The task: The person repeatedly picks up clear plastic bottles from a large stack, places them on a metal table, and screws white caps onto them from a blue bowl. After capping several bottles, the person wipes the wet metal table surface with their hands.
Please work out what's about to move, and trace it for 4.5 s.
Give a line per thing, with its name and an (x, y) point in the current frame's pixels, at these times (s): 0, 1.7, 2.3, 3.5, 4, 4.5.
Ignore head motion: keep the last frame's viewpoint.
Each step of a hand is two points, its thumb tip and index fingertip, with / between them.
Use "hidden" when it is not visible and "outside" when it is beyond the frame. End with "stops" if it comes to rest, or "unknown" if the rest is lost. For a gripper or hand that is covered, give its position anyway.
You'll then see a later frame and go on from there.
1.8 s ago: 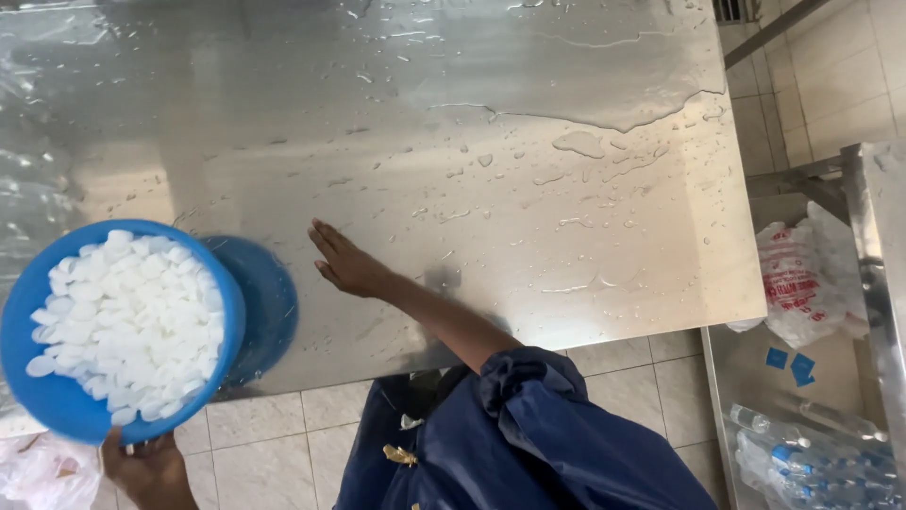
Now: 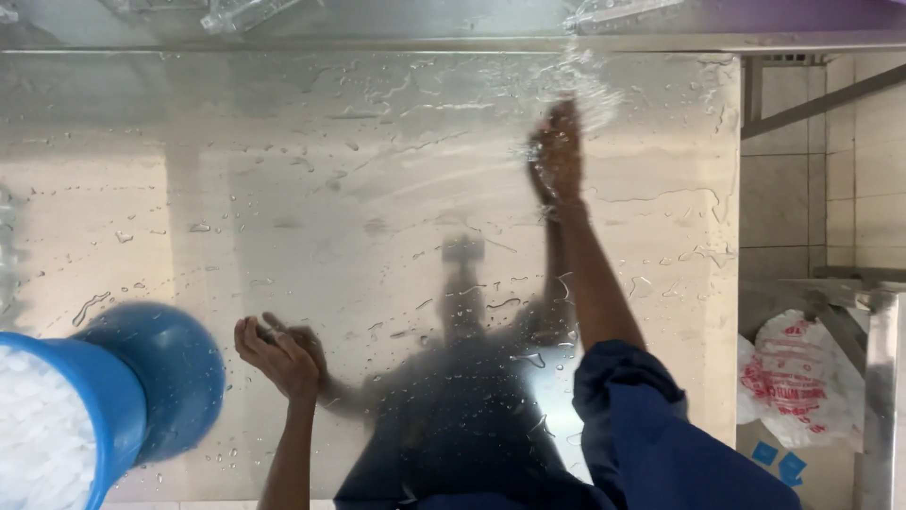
left hand: (275, 333)/(253, 316) (276, 332)/(256, 313) (271, 335)/(248, 315) (276, 331)/(256, 311) (219, 342)/(224, 333) outside
right hand: (547, 137)/(564, 99) (635, 156)/(632, 140) (576, 155)/(603, 121) (815, 70)/(847, 66) (319, 370)/(320, 323) (834, 251)/(858, 250)

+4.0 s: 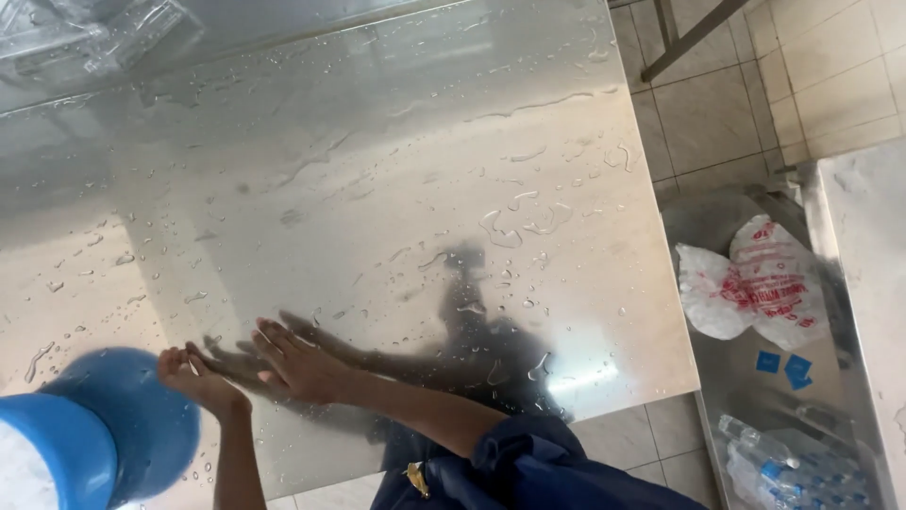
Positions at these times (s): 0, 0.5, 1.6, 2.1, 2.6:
left hand: (171, 363)/(176, 354) outside outside unknown
right hand: (267, 365)/(260, 322) (741, 144)/(766, 138) (513, 380)/(503, 341) (536, 128)/(530, 89) (601, 270)/(561, 251)

